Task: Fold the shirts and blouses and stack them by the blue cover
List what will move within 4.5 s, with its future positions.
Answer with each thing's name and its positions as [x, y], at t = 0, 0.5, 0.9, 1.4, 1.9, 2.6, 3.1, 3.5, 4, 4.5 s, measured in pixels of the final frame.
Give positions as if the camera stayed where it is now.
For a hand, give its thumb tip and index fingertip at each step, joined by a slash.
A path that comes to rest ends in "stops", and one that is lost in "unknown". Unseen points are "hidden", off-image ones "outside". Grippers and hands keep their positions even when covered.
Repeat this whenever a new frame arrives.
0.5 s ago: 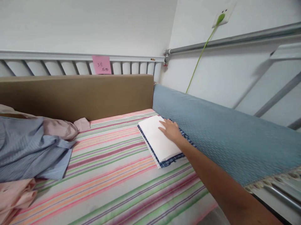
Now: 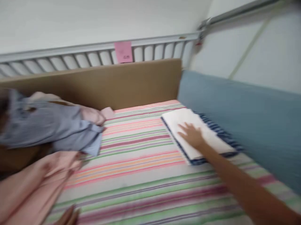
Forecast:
pink eyelet blouse: [35, 187] [35, 187] [35, 187] [33, 203] [23, 217] [62, 201] [33, 215] [48, 221] [57, 212] [52, 209]
right hand: [181, 133]/[181, 126] [161, 159]/[159, 148] [139, 189]/[139, 173] [142, 188]/[141, 173] [139, 195]/[140, 180] outside [96, 224]/[102, 204] outside unknown

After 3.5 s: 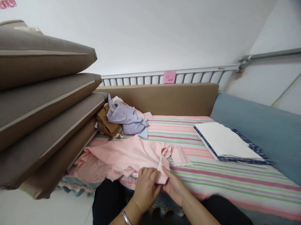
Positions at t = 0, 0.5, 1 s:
left hand: [160, 185]/[161, 174] [123, 161]/[127, 155] [110, 150]/[111, 146]
right hand: [161, 165]/[156, 167] [160, 156]/[154, 156] [178, 139]/[170, 140]

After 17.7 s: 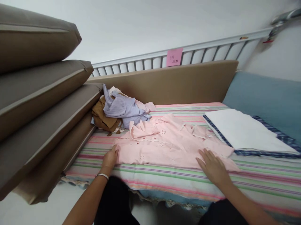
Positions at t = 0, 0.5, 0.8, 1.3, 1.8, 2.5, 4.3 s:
pink eyelet blouse: [169, 144] [167, 142] [167, 142] [167, 142] [180, 138] [190, 137] [164, 147]
left hand: [117, 150]/[116, 146] [126, 147]/[125, 141] [147, 155]/[146, 146] [134, 151]/[132, 143] [151, 125]/[151, 123] [165, 106]/[163, 105] unknown
right hand: [197, 157]/[198, 150] [197, 158]/[198, 150] [197, 157]/[197, 149] [197, 157]/[197, 149] [205, 157]/[202, 148] [207, 157]/[203, 148] [204, 160]/[198, 151]

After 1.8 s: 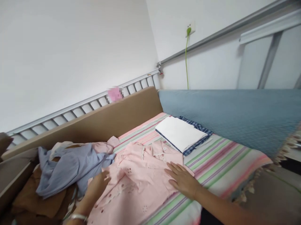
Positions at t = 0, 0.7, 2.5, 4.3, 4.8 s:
pink eyelet blouse: [134, 184] [142, 176] [128, 205] [128, 205] [135, 207]
left hand: [110, 178]/[111, 173] [117, 146]/[116, 145] unknown
right hand: [171, 182]/[165, 171] [172, 180]/[166, 170] [168, 189]/[161, 181] [196, 190]/[183, 191] [153, 200]/[146, 188]

